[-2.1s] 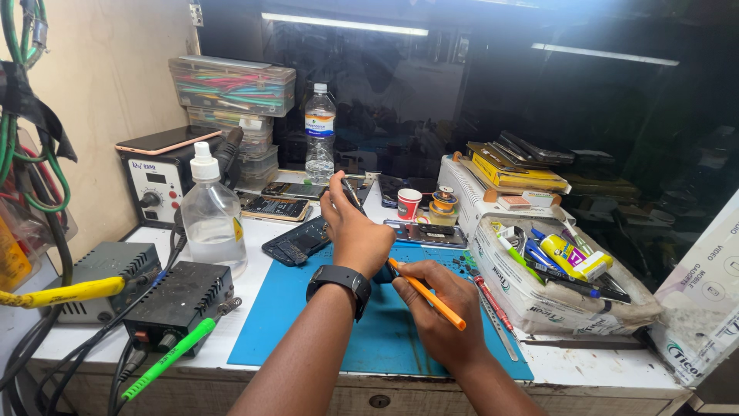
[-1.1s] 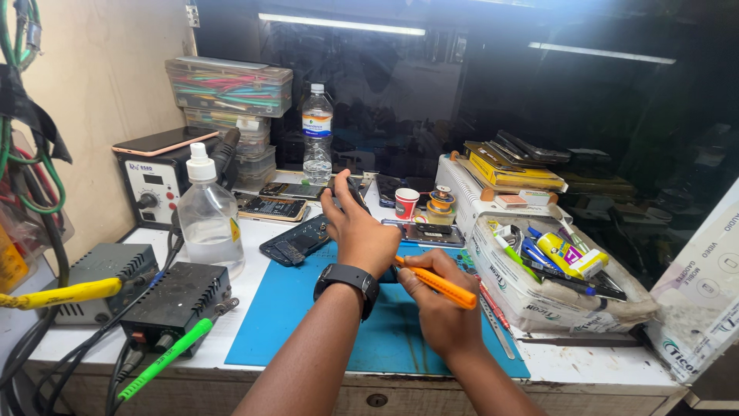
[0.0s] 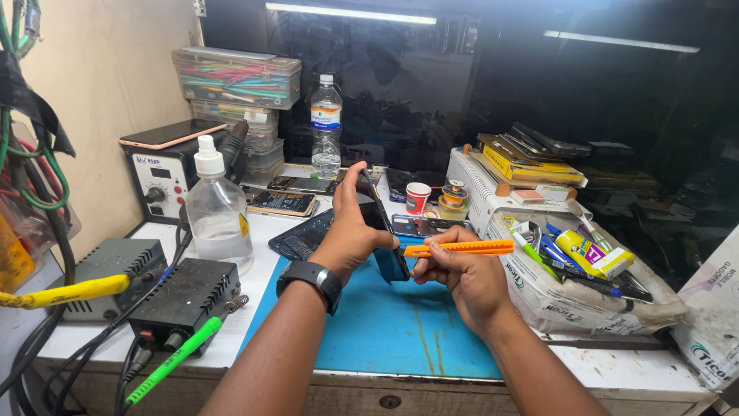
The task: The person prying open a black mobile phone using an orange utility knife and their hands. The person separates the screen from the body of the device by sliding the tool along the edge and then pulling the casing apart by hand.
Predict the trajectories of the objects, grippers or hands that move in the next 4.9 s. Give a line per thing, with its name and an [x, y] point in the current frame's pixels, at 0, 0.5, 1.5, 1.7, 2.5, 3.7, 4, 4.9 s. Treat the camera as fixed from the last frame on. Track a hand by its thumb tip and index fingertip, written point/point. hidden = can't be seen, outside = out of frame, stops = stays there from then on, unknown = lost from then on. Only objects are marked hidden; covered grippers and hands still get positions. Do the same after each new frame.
black mobile phone: [381, 225] [381, 226] [370, 231] [369, 232] [368, 233] [362, 234] stops
orange utility knife: [458, 248] [459, 246] [456, 267] [457, 264] [455, 266] [447, 273] [442, 281] [416, 301]
left hand: [396, 250]/[366, 161] [393, 252]/[369, 160] [389, 248]/[340, 166] [388, 253]/[341, 169] [377, 247]/[336, 170] [372, 243]/[329, 170] [371, 240]/[327, 171] [370, 240]/[324, 173]
right hand: [435, 242]/[430, 244] [439, 241]/[433, 244] [425, 261]/[426, 258] [429, 260]/[427, 257] [426, 261]/[424, 258] [415, 269]/[414, 263] [408, 279]/[412, 270] [383, 291]/[391, 274]

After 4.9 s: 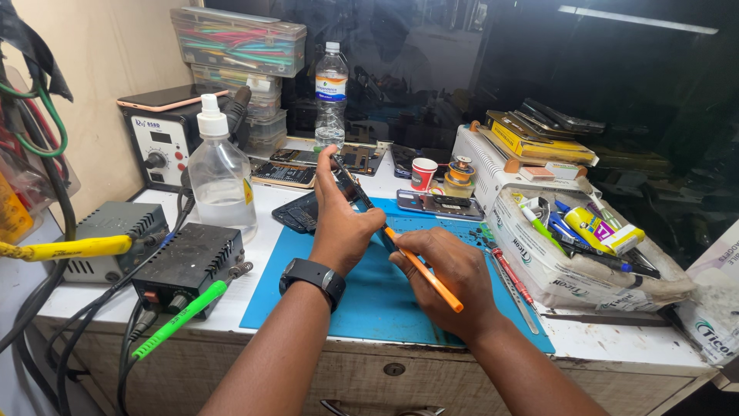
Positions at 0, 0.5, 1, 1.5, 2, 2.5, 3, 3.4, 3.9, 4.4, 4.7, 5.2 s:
black mobile phone: [364, 205] [380, 210] [381, 207] [379, 206] [376, 207] [377, 204] stops
orange utility knife: [424, 270] [451, 250] [459, 239] [459, 235] [456, 238] [473, 231] [448, 239] hidden hidden hidden hidden hidden
left hand: [377, 212]/[331, 143] [378, 217]/[356, 139] [401, 219]/[359, 139] [396, 225]/[358, 138] [392, 224]/[356, 138] [395, 223]/[349, 140] [391, 216]/[339, 139] [393, 215]/[345, 140] [397, 218]/[349, 143] stops
right hand: [391, 260]/[399, 243] [419, 236]/[420, 238] [432, 230]/[426, 231] [434, 227]/[425, 226] [432, 229]/[425, 234] [445, 213]/[447, 213] [419, 253]/[444, 220] [428, 235]/[434, 220] [403, 230]/[409, 220] [407, 227]/[409, 228] [407, 226]/[409, 228] [409, 221]/[408, 229]

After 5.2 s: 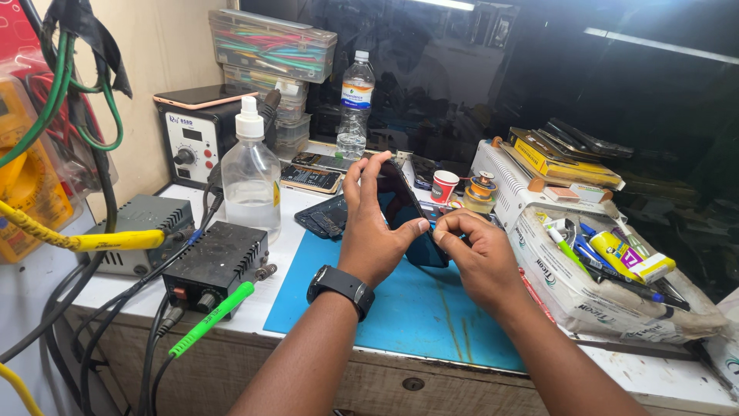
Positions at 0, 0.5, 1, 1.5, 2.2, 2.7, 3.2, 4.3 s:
left hand: [426, 228]/[386, 152] [425, 228]/[382, 151] [424, 229]/[381, 151] [425, 232]/[383, 151] [420, 229]/[379, 150] [420, 227]/[380, 148] [424, 228]/[382, 150] [419, 207]/[366, 151]
right hand: [438, 234]/[437, 242] [434, 236]/[432, 243] [431, 235]/[432, 242] [432, 237]/[436, 244] [453, 233]/[454, 236] [440, 246]/[439, 245] [441, 247]/[443, 248] [450, 245]/[453, 250]

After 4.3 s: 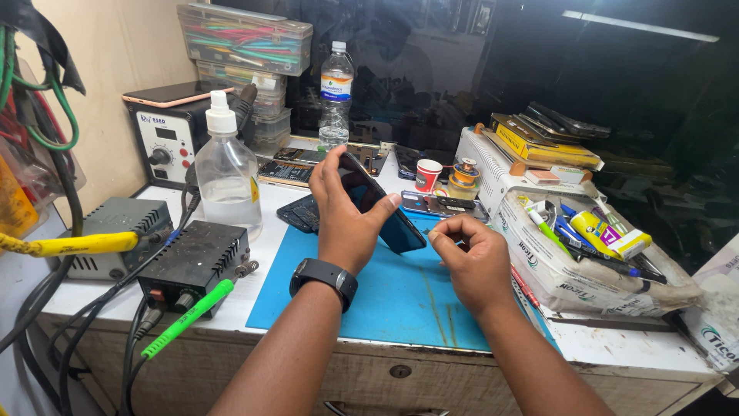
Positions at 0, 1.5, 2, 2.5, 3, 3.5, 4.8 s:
left hand: [398, 199]/[341, 144] [378, 190]/[311, 159] [380, 189]/[312, 159] [378, 191]/[312, 158] stops
right hand: [431, 235]/[434, 240] [429, 233]/[431, 235] [427, 235]/[430, 236] [426, 238]/[428, 238] [424, 242]/[424, 242] stops

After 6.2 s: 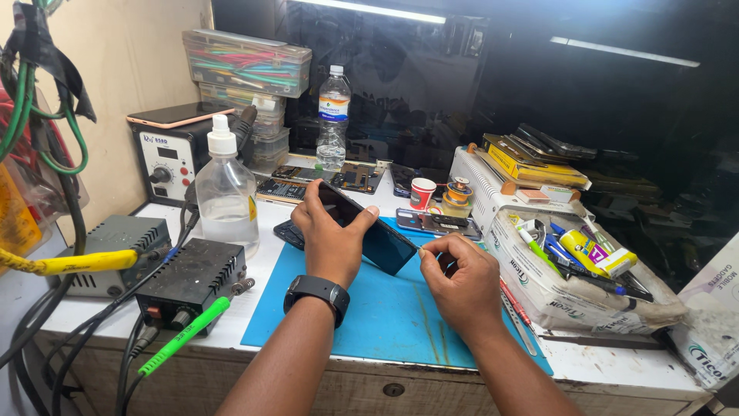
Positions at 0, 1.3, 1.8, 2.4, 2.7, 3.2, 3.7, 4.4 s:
black mobile phone: [368, 229] [374, 228] [373, 228] [375, 226] stops
left hand: [376, 207]/[313, 178] [382, 212]/[323, 172] [382, 212]/[325, 172] [385, 214]/[331, 169] [397, 219]/[348, 165] [394, 215]/[346, 163] stops
right hand: [423, 254]/[425, 257] [426, 259]/[429, 263] [425, 257]/[423, 262] [423, 263]/[431, 268] [432, 267]/[438, 267] [430, 264]/[432, 269] stops

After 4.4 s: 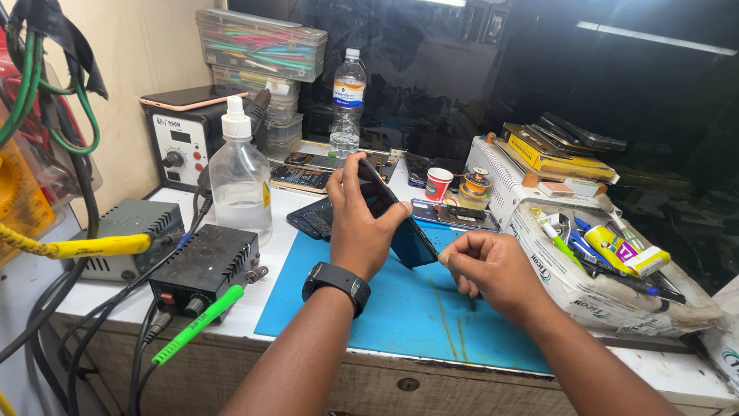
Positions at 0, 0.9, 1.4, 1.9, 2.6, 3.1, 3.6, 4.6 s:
black mobile phone: [395, 215] [401, 211] [398, 212] [398, 211] [433, 221] [435, 233] [441, 217] [427, 213]
left hand: [408, 205]/[359, 150] [411, 194]/[366, 148] [407, 197]/[361, 148] [408, 191]/[358, 150] [431, 246]/[424, 190] [434, 250]/[449, 213] [430, 261]/[449, 181] [420, 276]/[413, 219]
right hand: [446, 259]/[446, 262] [444, 238]/[446, 248] [438, 242]/[440, 249] [441, 237]/[437, 245] [453, 241]/[445, 245] [454, 242]/[445, 248] [466, 237]/[458, 237] [453, 244]/[445, 245]

